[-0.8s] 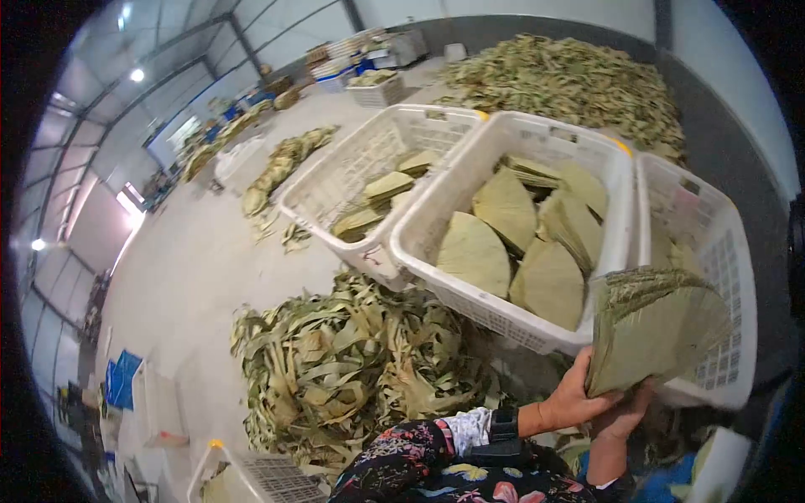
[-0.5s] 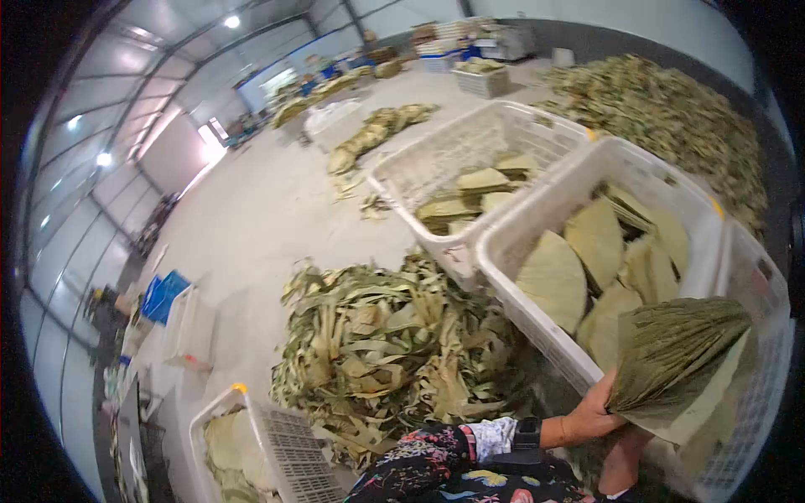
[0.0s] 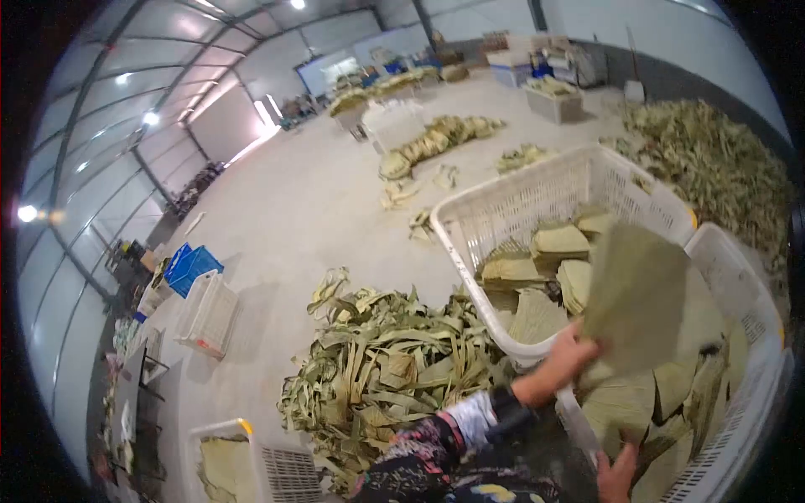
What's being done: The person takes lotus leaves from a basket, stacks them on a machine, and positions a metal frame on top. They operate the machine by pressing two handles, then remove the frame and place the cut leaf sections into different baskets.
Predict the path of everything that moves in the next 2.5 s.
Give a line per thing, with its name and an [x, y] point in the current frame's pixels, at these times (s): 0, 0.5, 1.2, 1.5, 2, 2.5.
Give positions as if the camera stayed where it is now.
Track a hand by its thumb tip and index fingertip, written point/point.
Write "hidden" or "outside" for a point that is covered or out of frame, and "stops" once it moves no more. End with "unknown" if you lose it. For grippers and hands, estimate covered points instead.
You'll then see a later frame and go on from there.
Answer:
stack of cut lotus leaf sections: [635, 299] [531, 242] [518, 269] [518, 269] hidden hidden
left hand: [605, 343]/[606, 323] [499, 230]/[499, 234] [504, 256]/[503, 245] [634, 336]/[649, 326] outside outside
right hand: [599, 458]/[627, 431] [573, 450]/[601, 439] [576, 453]/[602, 441] [578, 453]/[598, 447] outside outside

